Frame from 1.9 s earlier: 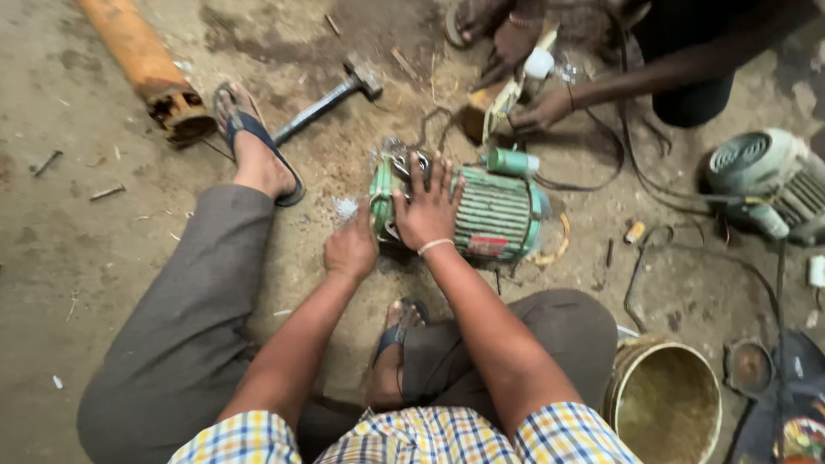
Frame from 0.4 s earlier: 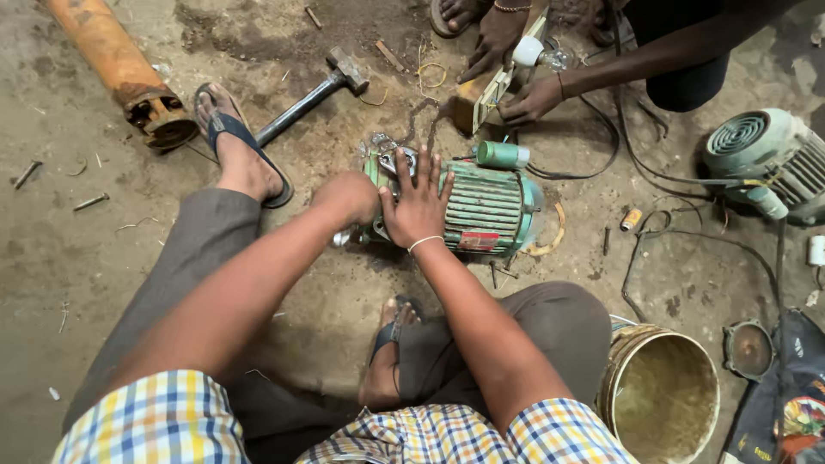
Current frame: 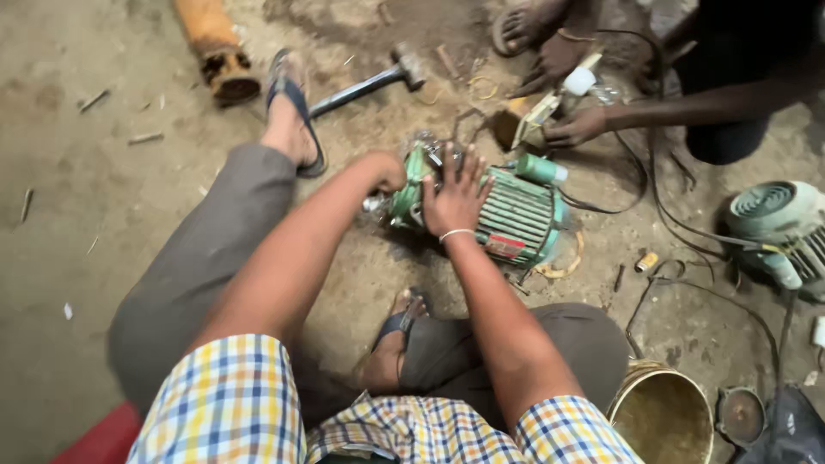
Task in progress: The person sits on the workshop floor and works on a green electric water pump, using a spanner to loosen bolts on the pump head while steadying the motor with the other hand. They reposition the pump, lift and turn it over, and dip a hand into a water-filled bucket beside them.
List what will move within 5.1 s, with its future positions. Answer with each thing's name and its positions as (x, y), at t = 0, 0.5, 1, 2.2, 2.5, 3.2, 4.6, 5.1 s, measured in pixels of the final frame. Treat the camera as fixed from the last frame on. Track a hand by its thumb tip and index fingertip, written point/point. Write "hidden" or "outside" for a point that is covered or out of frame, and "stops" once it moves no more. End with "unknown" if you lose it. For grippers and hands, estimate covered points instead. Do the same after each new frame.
steel spanner: (376, 200) (394, 211) (406, 249) (404, 262) (416, 241) (406, 249) (411, 249) (383, 215)
left hand: (392, 182)/(389, 181) (387, 225)/(391, 199) (410, 235)/(412, 216) (408, 234)/(411, 213) (421, 228)/(415, 238) (423, 241)/(423, 247) (420, 228)/(419, 229) (387, 234)/(386, 201)
right hand: (425, 177)/(452, 141) (450, 175)/(478, 141) (462, 179)/(488, 145) stops

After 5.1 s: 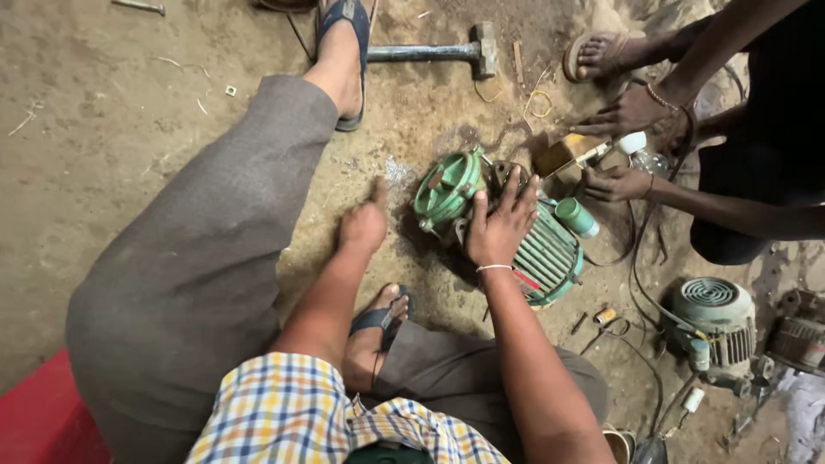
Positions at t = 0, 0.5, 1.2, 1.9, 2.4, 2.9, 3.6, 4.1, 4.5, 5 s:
steel spanner: (380, 191) (402, 238) (398, 210) (385, 186) (394, 236) (382, 203) (384, 214) (422, 175) (433, 174) (443, 175)
left hand: (379, 213)/(388, 177) (405, 221)/(404, 225) (391, 223)/(404, 193) (378, 211)/(384, 183) (403, 218)/(404, 215) (403, 217)/(399, 216) (368, 238)/(374, 212) (415, 196)/(417, 171) (440, 185)/(439, 168) (456, 171)/(450, 176)
right hand: (481, 192)/(519, 168) (479, 192)/(518, 168) (467, 193)/(508, 166) (477, 198)/(513, 169) (472, 196)/(509, 168) (462, 194)/(501, 166) (460, 201)/(497, 172) (486, 211)/(522, 178) (486, 212)/(522, 181) (474, 210)/(511, 178)

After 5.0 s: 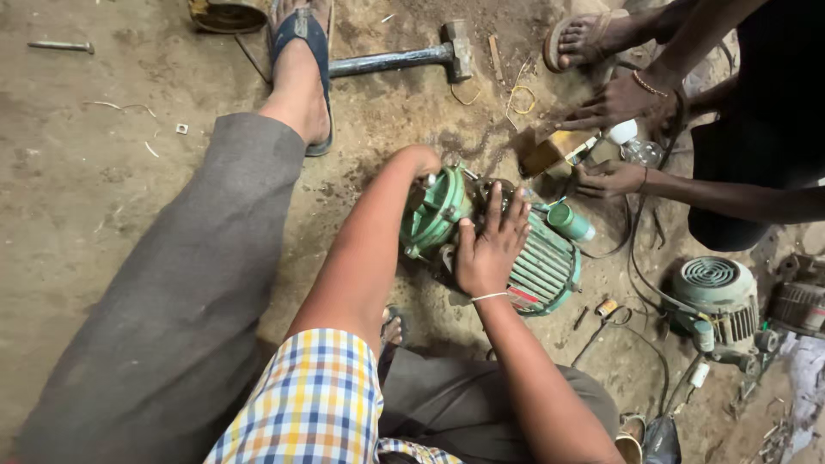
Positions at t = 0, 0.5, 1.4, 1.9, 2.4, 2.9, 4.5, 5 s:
steel spanner: (428, 180) (437, 165) (418, 196) (443, 169) (416, 195) hidden (394, 24) hidden
left hand: (441, 175)/(436, 180) (445, 168)/(441, 174) (432, 186)/(431, 187) (448, 171)/(448, 173) (430, 186)/(431, 185) (422, 199)/(419, 192) (382, 82)/(375, 67) unknown
right hand: (463, 221)/(499, 185) (458, 220)/(497, 184) (466, 218)/(502, 185) (463, 219)/(501, 185) (464, 216)/(500, 183) (458, 214)/(496, 180) (454, 174)/(494, 146) (457, 226)/(501, 198)

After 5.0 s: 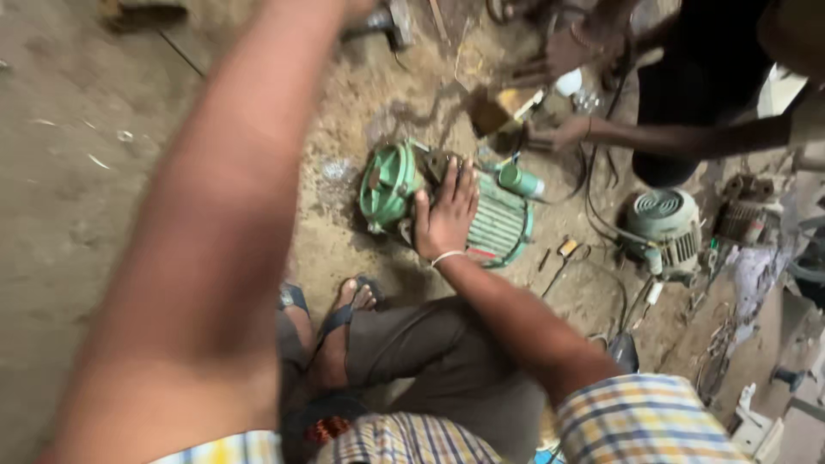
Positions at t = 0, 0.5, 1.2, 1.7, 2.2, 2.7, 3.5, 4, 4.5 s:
steel spanner: hidden hidden (362, 164) (370, 173) (370, 175) (371, 177) (357, 190) (331, 172) (366, 174)
right hand: (419, 193)/(458, 161) (418, 189)/(461, 158) (425, 202)/(467, 171) (412, 210)/(457, 177) (412, 205)/(459, 173) stops

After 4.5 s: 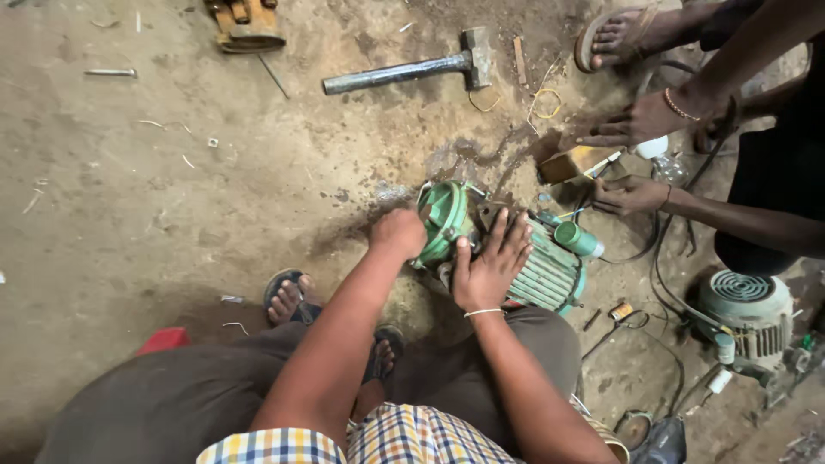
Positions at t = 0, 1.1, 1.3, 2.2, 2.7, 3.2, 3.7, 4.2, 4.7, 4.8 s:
steel spanner: (420, 200) (419, 195) (418, 199) (409, 213) (407, 214) (407, 208) (399, 178) (423, 185) (429, 190) (431, 192)
left hand: (414, 226)/(412, 223) (422, 219)/(420, 221) (417, 220)/(419, 222) (394, 237)/(402, 217) (391, 243)/(396, 223) (385, 244)/(394, 210) (385, 210)/(385, 184) (417, 218)/(411, 204) (429, 227)/(419, 197) (430, 229)/(420, 197)
right hand: (460, 239)/(508, 211) (453, 241)/(496, 215) (454, 243)/(495, 215) (449, 247)/(490, 219) (447, 252)/(493, 223) (448, 245)/(498, 217) (446, 232)/(495, 206) (439, 227)/(488, 201) stops

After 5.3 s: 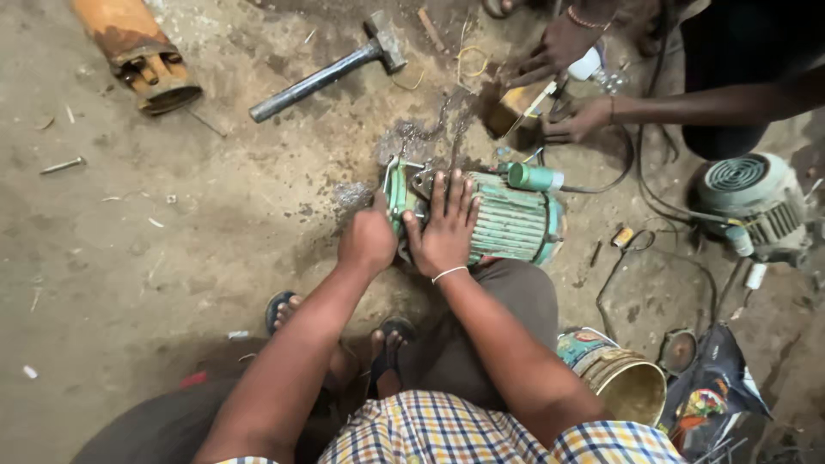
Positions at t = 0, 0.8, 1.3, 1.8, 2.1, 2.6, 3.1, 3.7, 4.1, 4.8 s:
green electric water pump: (472, 215) (467, 207) (469, 201) (464, 202) (467, 202) (476, 191) (481, 188) (479, 192) stops
steel spanner: (385, 183) (364, 176) (377, 214) (374, 206) (377, 202) (403, 193) (382, 197) hidden hidden (387, 201)
left hand: (385, 218)/(379, 194) (364, 208)/(361, 198) (379, 233)/(373, 218) (370, 241)/(364, 215) (373, 243)/(365, 212) (393, 230)/(390, 201) (381, 218)/(382, 218) (399, 228)/(397, 215) (399, 200)/(399, 192) (387, 226)/(388, 218)
right hand: (405, 214)/(444, 174) (417, 185)/(458, 151) (409, 175)/(448, 140) (402, 176)/(440, 139) (406, 176)/(445, 140) (431, 165)/(463, 126) (450, 160)/(479, 121) (443, 168)/(473, 130) (438, 169)/(469, 130) (432, 168)/(465, 128)

